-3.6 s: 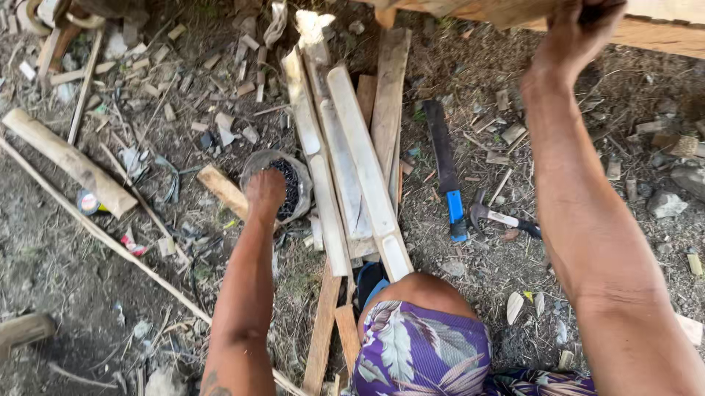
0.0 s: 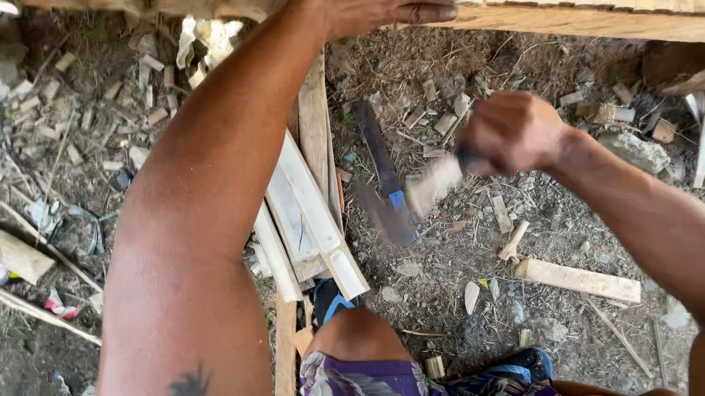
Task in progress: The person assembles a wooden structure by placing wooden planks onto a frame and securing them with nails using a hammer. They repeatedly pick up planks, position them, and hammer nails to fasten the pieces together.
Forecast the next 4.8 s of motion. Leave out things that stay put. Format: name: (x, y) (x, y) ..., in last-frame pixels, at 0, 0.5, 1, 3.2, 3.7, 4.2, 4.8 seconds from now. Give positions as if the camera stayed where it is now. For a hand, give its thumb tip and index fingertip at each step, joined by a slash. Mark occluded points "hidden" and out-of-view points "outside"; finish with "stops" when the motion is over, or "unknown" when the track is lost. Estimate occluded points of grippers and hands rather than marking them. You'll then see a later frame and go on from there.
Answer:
claw hammer: (438, 181) (444, 86) (395, 177) outside hidden outside hidden
left hand: (450, 13)/(432, 6) (436, 19)/(414, 17) (357, 35)/(373, 24) outside unknown
right hand: (458, 110)/(463, 113) (472, 98)/(493, 90) (424, 184)/(444, 169) outside outside outside outside

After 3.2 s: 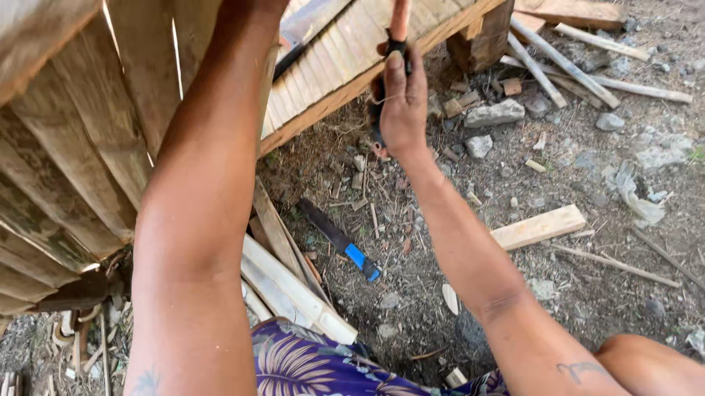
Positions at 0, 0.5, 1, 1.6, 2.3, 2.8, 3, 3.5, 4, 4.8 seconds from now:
claw hammer: (398, 33) outside outside (397, 6) (348, 5) outside (490, 96) outside outside (312, 158)
light brown bamboo slat: (268, 77) (279, 44) (289, 15) (257, 84) (258, 81) (256, 40) stops
right hand: (396, 58)/(380, 48) (405, 12)/(380, 7) outside (392, 32)/(373, 28) outside/(346, 19) outside/(322, 3) outside outside/(350, 3) outside (319, 185)/(325, 169)

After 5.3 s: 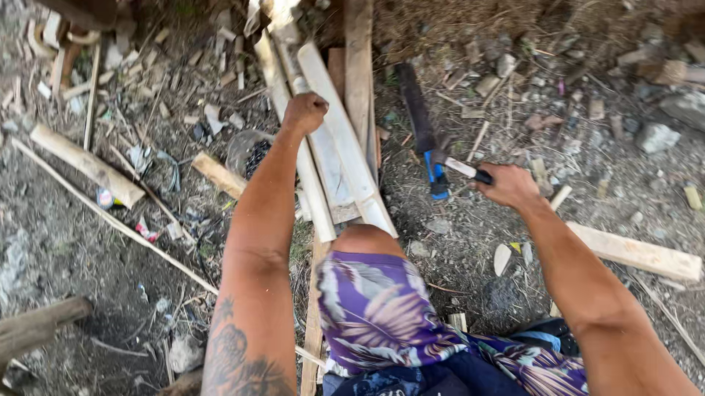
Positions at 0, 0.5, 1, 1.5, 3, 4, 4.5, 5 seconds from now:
claw hammer: (460, 168) (422, 148) (418, 152) hidden (469, 177) stops
plastic tub of nails: (253, 157) (253, 157) (253, 157) (253, 157) (404, 121) (409, 124) stops
green-skinned bamboo slat: (302, 154) (289, 127) (331, 102) (338, 83) outside outside outside outside
left hand: (324, 106)/(325, 106) (307, 149)/(302, 143) (312, 141)/(312, 140) (304, 113)/(297, 102) (392, 137)/(391, 142) (394, 138)/(392, 124) (424, 107)/(435, 87) outside
right hand: (472, 186)/(479, 171) (401, 149)/(399, 143) (392, 147)/(390, 137) (412, 144)/(421, 126) outside outside outside outside

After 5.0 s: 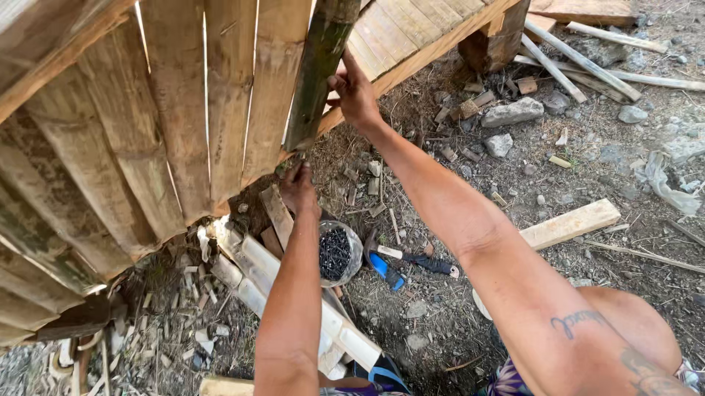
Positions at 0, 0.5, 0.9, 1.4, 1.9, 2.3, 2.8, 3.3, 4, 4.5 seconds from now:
green-skinned bamboo slat: (322, 68) (322, 71) (359, 126) (406, 177) (393, 180) stops
mottled brown bamboo slat: (278, 215) (278, 215) (278, 215) (278, 215) (278, 215) (278, 215) (278, 215) (305, 253) (305, 267) (327, 204)
pale smooth bamboo slat: (336, 324) (336, 324) (336, 324) (336, 324) (276, 296) (275, 276) (264, 295) (262, 284) stops
wide whitish bamboo slat: (256, 289) (256, 289) (256, 289) (256, 289) (256, 289) (256, 297) (225, 309) (241, 302) stops
left hand: (308, 161)/(305, 158) (302, 143)/(300, 146) (288, 188)/(284, 188) (269, 258)/(267, 258) (277, 307)/(270, 308) (295, 308)/(288, 309) (248, 303)/(242, 309) (315, 283)/(309, 281) (276, 277)/(277, 279) (283, 253)/(284, 253)
right hand: (331, 78)/(345, 41) (329, 79)/(338, 47) (375, 105)/(405, 87) (373, 187)/(376, 186) (322, 336)/(305, 301) (304, 284)/(294, 264) (291, 321)/(278, 299) (325, 314)/(326, 296) (313, 315)/(319, 305) (303, 296)/(303, 290)

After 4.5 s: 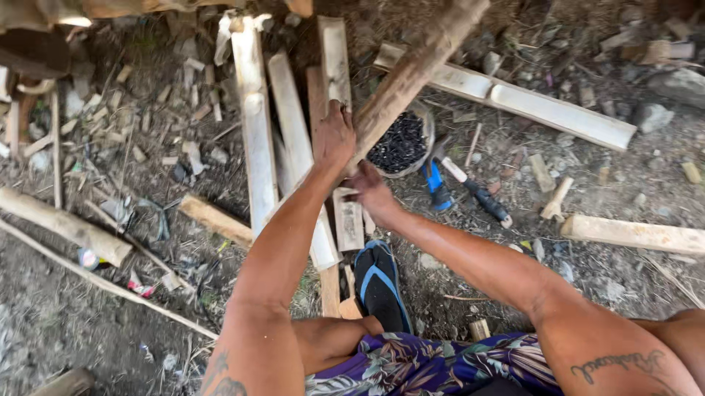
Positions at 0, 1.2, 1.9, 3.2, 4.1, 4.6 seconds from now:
mottled brown bamboo slat: (416, 77) outside outside outside (585, 102) (585, 102)
narrow tan bamboo slat: (338, 93) (338, 93) (338, 93) (338, 93) (338, 93) (342, 125)
left hand: (346, 110)/(343, 110) outside outside outside (393, 55)/(392, 57) (344, 144)/(332, 137)
right hand: (350, 172)/(348, 164) outside outside outside (498, 111)/(498, 108) (404, 122)/(402, 116)

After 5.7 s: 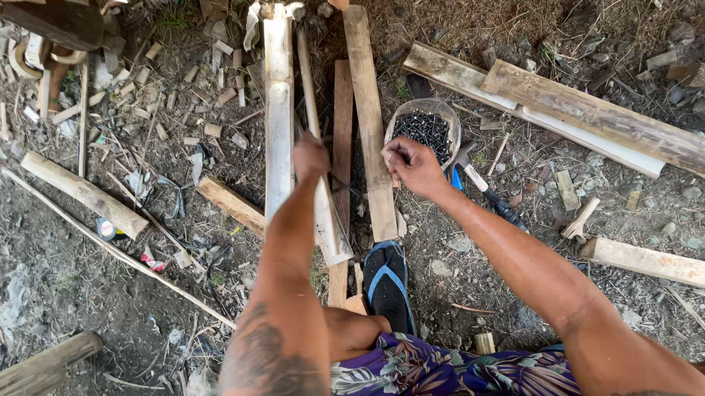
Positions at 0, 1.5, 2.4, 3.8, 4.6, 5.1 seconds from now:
green-skinned bamboo slat: (529, 112) (529, 112) (529, 112) (544, 93) outside outside
pale smooth bamboo slat: (319, 160) outside outside (616, 200) stops
left hand: (330, 150)/(324, 142) outside (507, 14)/(500, 17) (486, 92)/(481, 91) outside outside
right hand: (387, 157)/(385, 156) outside outside (573, 114)/(578, 92) (666, 57)/(682, 36) outside

